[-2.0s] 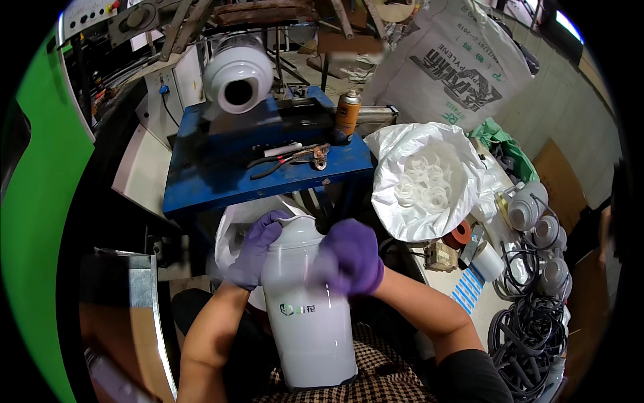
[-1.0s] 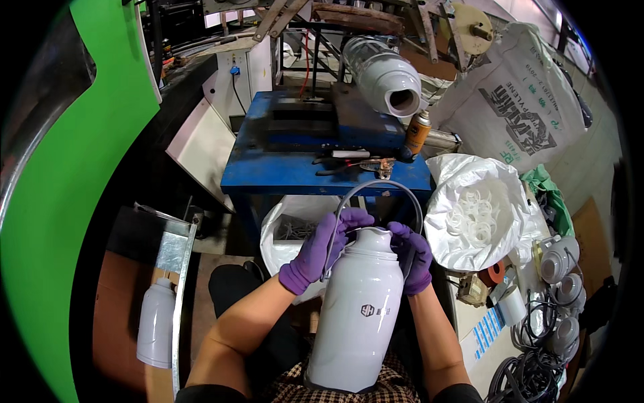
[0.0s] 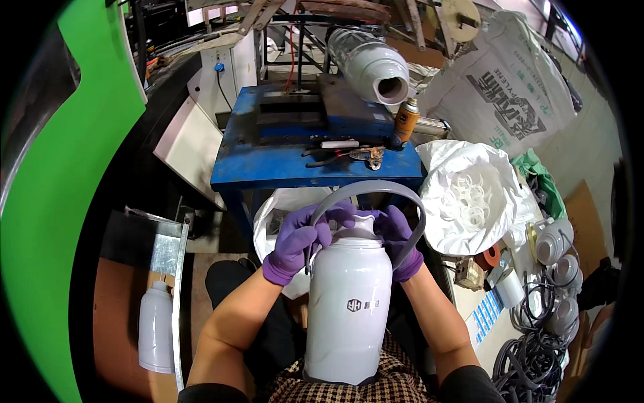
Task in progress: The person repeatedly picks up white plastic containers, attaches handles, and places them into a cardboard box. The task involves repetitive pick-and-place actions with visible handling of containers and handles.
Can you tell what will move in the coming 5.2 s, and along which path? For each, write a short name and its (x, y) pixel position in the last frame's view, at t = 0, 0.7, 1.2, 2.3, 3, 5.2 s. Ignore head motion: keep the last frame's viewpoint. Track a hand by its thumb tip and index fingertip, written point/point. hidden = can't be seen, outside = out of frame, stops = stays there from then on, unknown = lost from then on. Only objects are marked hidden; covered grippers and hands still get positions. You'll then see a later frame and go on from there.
white plastic container: (348, 302) (383, 303) (358, 303) (353, 296) (374, 300) (573, 201)
gray curved handle: (370, 187) (395, 308) (373, 216) (340, 158) (353, 175) (581, 119)
left hand: (315, 231)/(333, 237) (362, 276)/(359, 277) (336, 207)/(352, 202) (299, 201)/(315, 216) (322, 219)/(333, 235) (331, 255)/(335, 251)
right hand: (388, 210)/(357, 213) (378, 233)/(360, 220) (368, 225)/(348, 225) (389, 352)/(388, 353) (346, 269)/(357, 240) (566, 255)/(561, 234)

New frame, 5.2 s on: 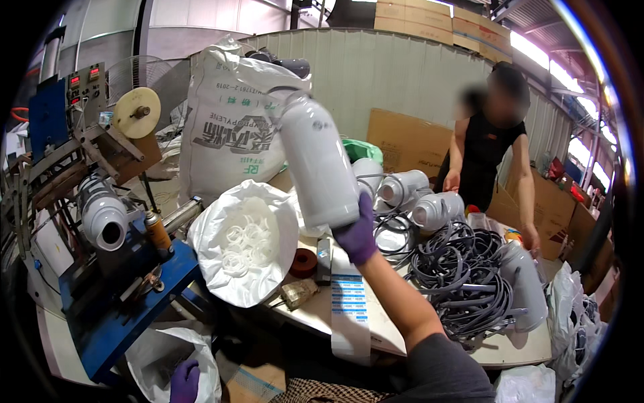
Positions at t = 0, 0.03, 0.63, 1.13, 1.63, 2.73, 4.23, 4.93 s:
white plastic container: (318, 161) (320, 152) hidden hidden (361, 182) hidden hidden hidden
right hand: (357, 199)/(339, 190) (354, 188)/(336, 180) (304, 320)/(292, 296) (261, 312)/(251, 311) (249, 350)/(239, 339) (215, 400)/(197, 388) (231, 381)/(223, 376) outside/(227, 397)

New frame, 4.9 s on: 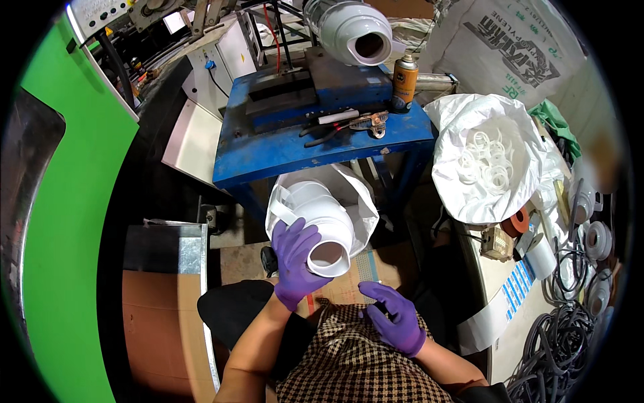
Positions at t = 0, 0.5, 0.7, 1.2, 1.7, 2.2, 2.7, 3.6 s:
white plastic container: (320, 227) (321, 248) (346, 290) (400, 313) (382, 323) (365, 332) (343, 313) (279, 144)
white plastic container: (350, 28) (350, 28) (350, 28) (350, 28) (350, 28) (350, 28) (350, 28) (458, 267)
white plastic ring: hidden hidden hidden (483, 157) (421, 276) (378, 305) (377, 316) hidden
left hand: (339, 263)/(321, 236) (328, 283)/(294, 246) (269, 307)/(237, 260) (363, 327)/(349, 311) (377, 313)/(354, 268) (385, 316)/(366, 264) (385, 322)/(391, 278) (246, 250)/(255, 221)
right hand: (368, 310)/(363, 290) (381, 301)/(379, 284) (429, 273)/(434, 257) (476, 175)/(476, 173) (427, 294)/(429, 289) (389, 318)/(383, 309) (383, 336)/(383, 316) (470, 325)/(496, 320)

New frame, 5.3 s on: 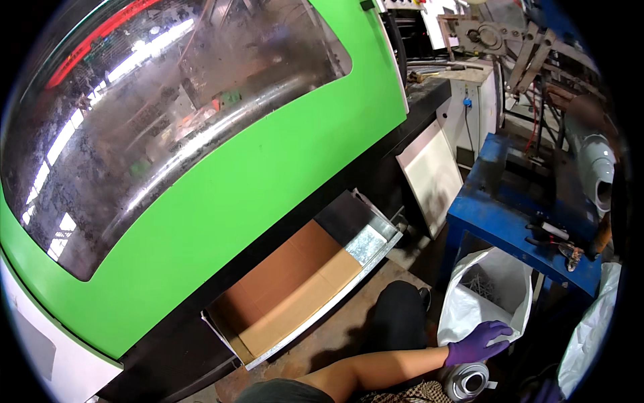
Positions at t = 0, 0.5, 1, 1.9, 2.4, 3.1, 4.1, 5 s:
white plastic container: (467, 382) (461, 376) (465, 377) (463, 369) (460, 370) (466, 380) (468, 385) (484, 392)
white plastic container: hidden hidden hidden (273, 262) (283, 271) (350, 289) (408, 283) (318, 307)
left hand: (502, 346)/(508, 333) (495, 331)/(503, 319) (382, 283)/(392, 277) (284, 283)/(256, 285) (301, 288)/(273, 290) (367, 333)/(363, 302) (370, 360)/(394, 305) outside/(495, 377)
right hand: (516, 389)/(535, 373) (476, 372)/(487, 355) (471, 388)/(479, 376) (452, 398)/(456, 385) (449, 399)/(451, 388) outside/(462, 395) outside outside/(479, 400)

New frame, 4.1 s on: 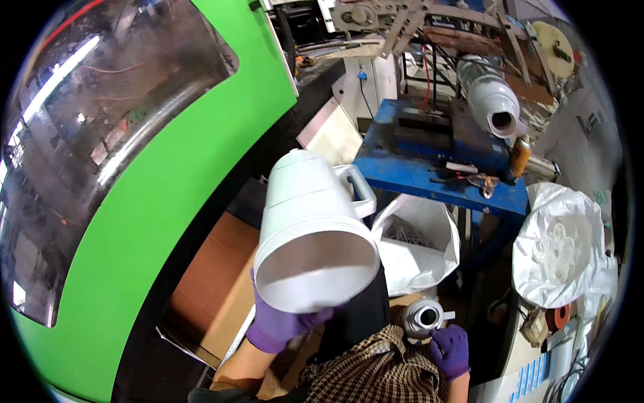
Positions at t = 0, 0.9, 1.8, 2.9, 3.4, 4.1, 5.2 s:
white plastic container: (423, 317) (446, 315) (420, 245) (436, 267) (425, 308) (436, 310) (427, 303)
white plastic container: (312, 234) (263, 280) stops
left hand: (300, 305)/(309, 258) (421, 344)/(442, 301) (355, 305)/(356, 279) (341, 208)/(332, 161) (424, 221)/(435, 230) (445, 237)/(454, 239) (437, 229)/(448, 230)
right hand: (432, 342)/(434, 334) (432, 340)/(440, 326) (508, 229)/(509, 209) (455, 308)/(436, 298) (548, 393)/(549, 392) unknown

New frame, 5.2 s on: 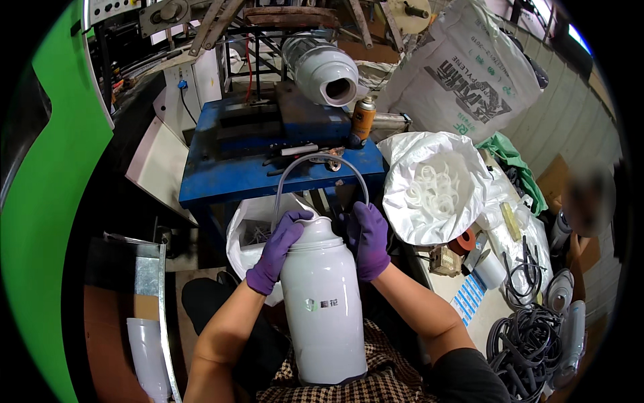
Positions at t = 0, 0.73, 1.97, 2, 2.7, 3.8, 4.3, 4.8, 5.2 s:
white plastic container: (324, 71) (324, 71) (324, 71) (324, 71) (354, 154) (325, 304) (316, 302) (323, 306) (323, 303)
white plastic container: (323, 302) (322, 306) (525, 240) (531, 245) (537, 223) stops
gray curved handle: (322, 156) (296, 172) (569, 249) (568, 248) (555, 238) (555, 238) (555, 238) (555, 238) hidden
gray curved handle: hidden hidden hidden hidden (531, 268) (382, 158) (315, 176) (277, 327) (318, 156)
left hand: (295, 226)/(308, 221) (265, 221)/(295, 222) (316, 199)/(331, 178) (321, 176)/(339, 160) (253, 138)/(246, 54) (290, 219)/(307, 213) (258, 210)/(298, 217) (282, 212)/(313, 219) (284, 215)/(295, 204)
right hand: (353, 210)/(347, 213) (364, 216)/(337, 225) (521, 262)/(518, 249) (520, 261)/(518, 251) (521, 272)/(529, 278) (424, 216)/(414, 170) (355, 206)/(345, 214) (328, 281)/(323, 272) (345, 213)/(340, 205)

